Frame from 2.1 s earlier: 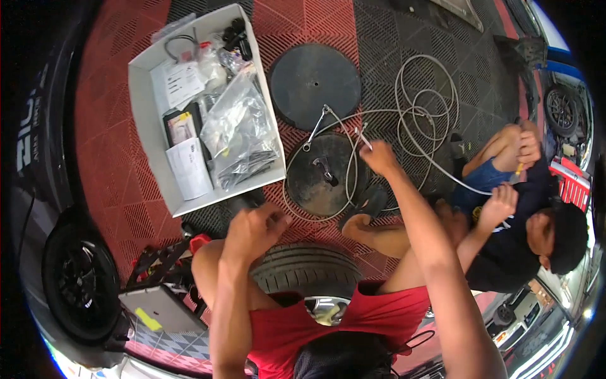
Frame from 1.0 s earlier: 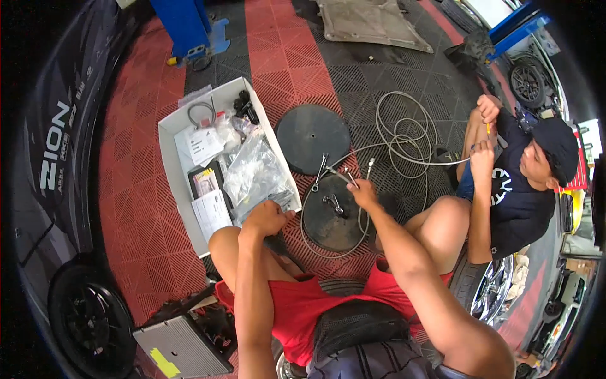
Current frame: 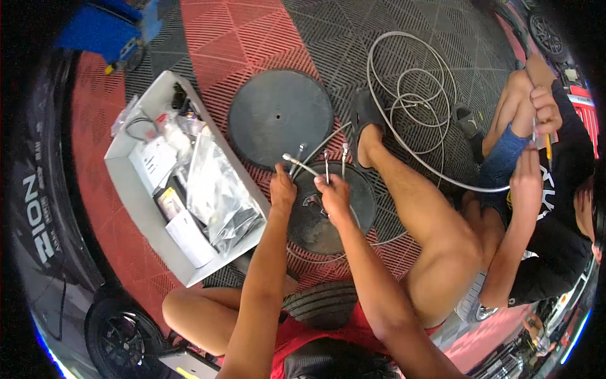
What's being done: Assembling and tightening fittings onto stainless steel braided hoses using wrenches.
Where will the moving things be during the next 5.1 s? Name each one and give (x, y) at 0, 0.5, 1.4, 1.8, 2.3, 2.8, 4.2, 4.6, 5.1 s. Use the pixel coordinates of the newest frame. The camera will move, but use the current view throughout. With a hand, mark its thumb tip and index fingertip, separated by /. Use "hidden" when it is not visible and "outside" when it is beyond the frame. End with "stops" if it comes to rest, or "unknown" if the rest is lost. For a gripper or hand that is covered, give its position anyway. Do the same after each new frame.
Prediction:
braided steel hose with end fittings: (307, 169) (295, 258) (314, 354) (335, 349) (360, 358) (350, 363) (378, 359) (374, 352) (364, 373)
small silver combination wrench: (328, 173) (318, 260) (356, 347) (373, 346) (387, 369) (386, 376) outside outside (394, 378)
large silver combination wrench: (294, 165) (223, 358) outside outside outside outside outside outside outside
left hand: (285, 179)/(278, 169) (252, 291)/(248, 272) (303, 354)/(316, 340) (327, 363)/(336, 349) (347, 371)/(350, 359) (341, 375)/(344, 360) (368, 369)/(365, 362) (363, 363)/(364, 354) outside/(363, 371)
right hand: (311, 178)/(313, 183) (312, 277)/(312, 276) (345, 362)/(333, 348) (380, 359)/(368, 337) (389, 368)/(367, 359) (386, 373)/(364, 363) (409, 373)/(383, 370) (410, 378)/outside (394, 375)/(369, 373)

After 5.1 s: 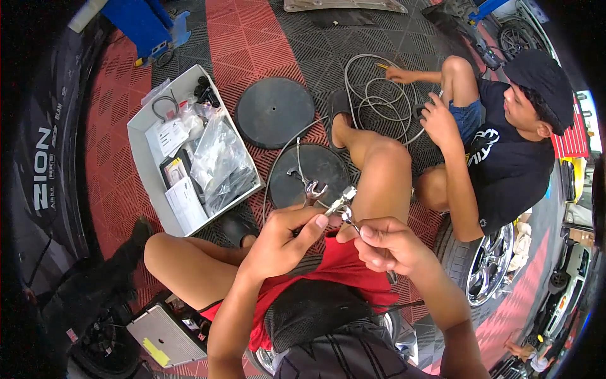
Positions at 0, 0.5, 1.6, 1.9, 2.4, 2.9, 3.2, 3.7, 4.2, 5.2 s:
braided steel hose with end fittings: (331, 210) (330, 214) (339, 216) (338, 217) (338, 213) (335, 212) (330, 212) (325, 215) (319, 212) (325, 212)
small silver combination wrench: (367, 241) (374, 248) (382, 250) (380, 252) (382, 243) (377, 241) (356, 227) (350, 222) (341, 216) (351, 224)
large silver combination wrench: (310, 201) (308, 202) (315, 211) (316, 210) (317, 210) (315, 209) (305, 208) (299, 209) (291, 207) (297, 211)
left hand: (325, 219)/(331, 221) (325, 224)/(331, 219) (331, 230)/(334, 212) (332, 232)/(333, 215) (333, 226)/(332, 210) (330, 223)/(329, 209) (323, 223)/(328, 215) (321, 226)/(323, 212) (313, 221)/(317, 211) (319, 225)/(319, 211)
right hand: (364, 226)/(340, 239) (367, 225)/(346, 232) (370, 223)/(343, 229) (371, 225)/(348, 226) (365, 229)/(360, 220) (359, 231)/(355, 222) (355, 234)/(349, 222) (342, 230)/(345, 211) (346, 230)/(345, 211) (356, 241)/(369, 240)

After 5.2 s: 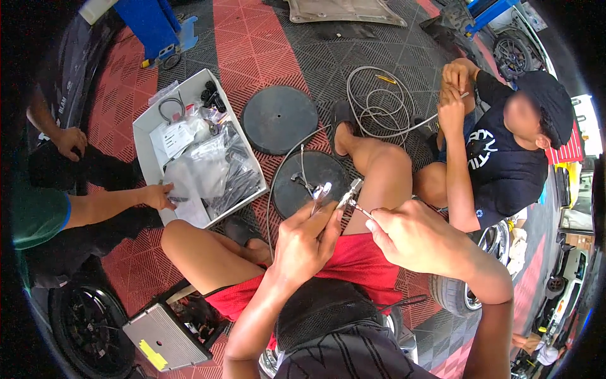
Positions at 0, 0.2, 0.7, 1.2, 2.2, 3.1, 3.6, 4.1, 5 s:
braided steel hose with end fittings: (342, 204) (340, 204) (337, 204) (336, 203) (346, 203) (340, 175) (341, 186) (332, 219) (290, 237)
small silver combination wrench: (367, 214) (366, 211) (360, 208) (350, 202) (365, 202) (353, 165) (370, 188) (343, 156) (270, 180)
large silver combination wrench: (316, 203) (315, 203) (313, 203) (309, 201) (319, 198) (317, 205) (308, 174) (270, 156) (190, 217)
left hand: (337, 216)/(336, 203) (337, 214)/(335, 203) (334, 215)/(333, 206) (332, 214)/(332, 207) (342, 212)/(343, 204) (331, 202)/(312, 170) (313, 178)/(322, 171) (274, 169)/(277, 151) (226, 198)/(224, 185)
right hand: (373, 229)/(383, 229) (375, 227)/(384, 227) (367, 225)/(373, 223) (348, 206)/(346, 199) (364, 211)/(365, 208) (338, 177)/(324, 179) (370, 156)/(345, 165) (318, 173)/(302, 185) (260, 196)/(270, 211)

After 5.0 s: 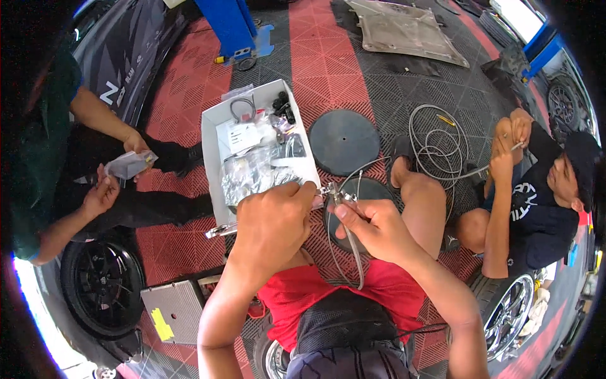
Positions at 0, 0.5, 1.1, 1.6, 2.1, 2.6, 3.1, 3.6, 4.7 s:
braided steel hose with end fittings: (355, 251) (361, 252) (370, 262) (378, 264) (385, 264) (381, 263) (375, 264) (359, 271) (390, 269)
small silver combination wrench: (348, 199) (356, 199) (367, 227) (380, 223) (390, 214) (383, 210) (369, 216) (362, 230) (409, 235)
large silver combination wrench: (270, 214) (283, 211) (331, 205) (342, 205) (301, 210) (307, 211) (303, 216) (333, 217) (353, 214)
left hand: (308, 206)/(308, 193) (318, 205)/(323, 187) (333, 204)/(346, 192) (341, 208)/(351, 190) (326, 209)/(331, 193) (334, 210)/(342, 194) (339, 212)/(342, 200) (331, 225)/(331, 214) (377, 228)/(394, 216)
right hand: (339, 211)/(341, 226) (349, 213)/(349, 220) (361, 233)/(348, 216) (372, 232)/(359, 221) (382, 225)/(368, 226) (374, 218)/(367, 227) (365, 226)/(362, 231) (351, 237)/(351, 253) (399, 244)/(384, 241)

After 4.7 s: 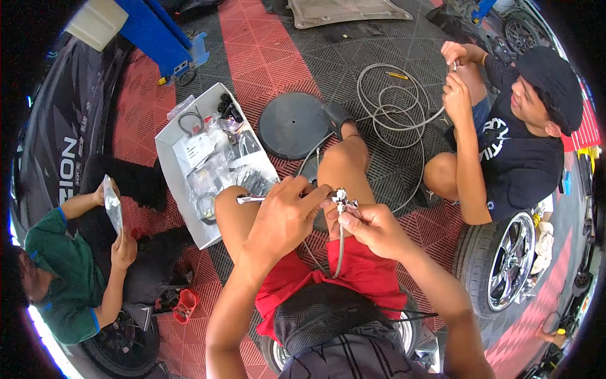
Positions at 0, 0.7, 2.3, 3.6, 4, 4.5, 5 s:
braided steel hose with end fittings: (341, 246) (361, 235) (337, 243) (347, 253) (353, 256) (354, 283) (355, 270)
small silver combination wrench: (353, 205) (392, 203) (362, 206) (373, 218) (378, 217) (389, 230) (386, 225)
large silver combination wrench: (284, 198) (316, 182) (277, 206) (288, 211) (291, 213) (304, 229) (293, 223)
left hand: (315, 206)/(329, 189) (349, 194)/(355, 181) (315, 206)/(320, 194) (309, 221)/(327, 202) (316, 220)/(333, 202) (339, 229)/(351, 212) (320, 228)/(333, 207)
right hand: (342, 217)/(330, 218) (394, 215)/(390, 202) (369, 214)/(377, 223) (388, 221)/(386, 222) (394, 214)/(383, 215) (392, 235)/(376, 224) (392, 233)/(374, 222)

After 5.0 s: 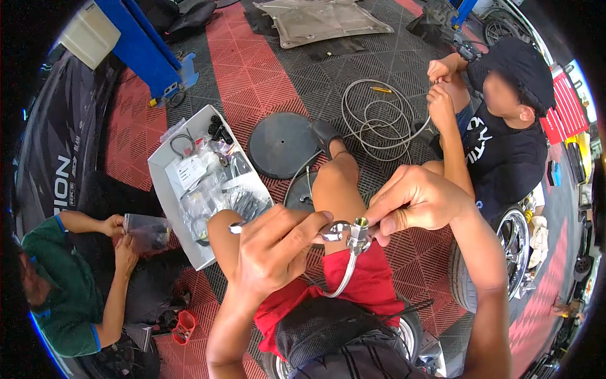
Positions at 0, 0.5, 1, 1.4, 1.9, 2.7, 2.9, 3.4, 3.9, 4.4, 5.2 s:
braided steel hose with end fittings: (349, 271) (341, 270) (334, 268) (335, 271) (332, 269) (333, 268) (331, 266) (300, 205) (287, 200) (286, 226) (286, 233)
small silver combination wrench: (375, 227) (365, 234) (359, 231) (354, 239) (350, 235) (347, 237) (347, 232) (327, 241) (363, 224) (350, 238) (342, 247)
large silver combination wrench: (289, 231) (288, 223) (276, 221) (298, 230) (295, 226) (318, 240) (315, 239) (267, 168) (210, 212) (218, 233) (221, 230)
left hand: (314, 236)/(325, 213) (306, 240)/(329, 213) (305, 240)/(328, 217) (310, 241)/(330, 224) (313, 237)/(331, 222) (339, 250)/(342, 229) (336, 243)/(339, 220) (282, 174)/(285, 156) (220, 228)/(196, 180) (224, 245)/(206, 191) (224, 237)/(207, 199)
right hand: (381, 235)/(363, 226) (373, 234)/(356, 231) (366, 237)/(354, 235) (362, 244)/(351, 239) (358, 245)/(347, 235) (351, 238)/(347, 242) (353, 238)/(352, 238) (305, 236)/(300, 217) (326, 234)/(307, 217) (333, 242)/(302, 232) (326, 249)/(304, 241)

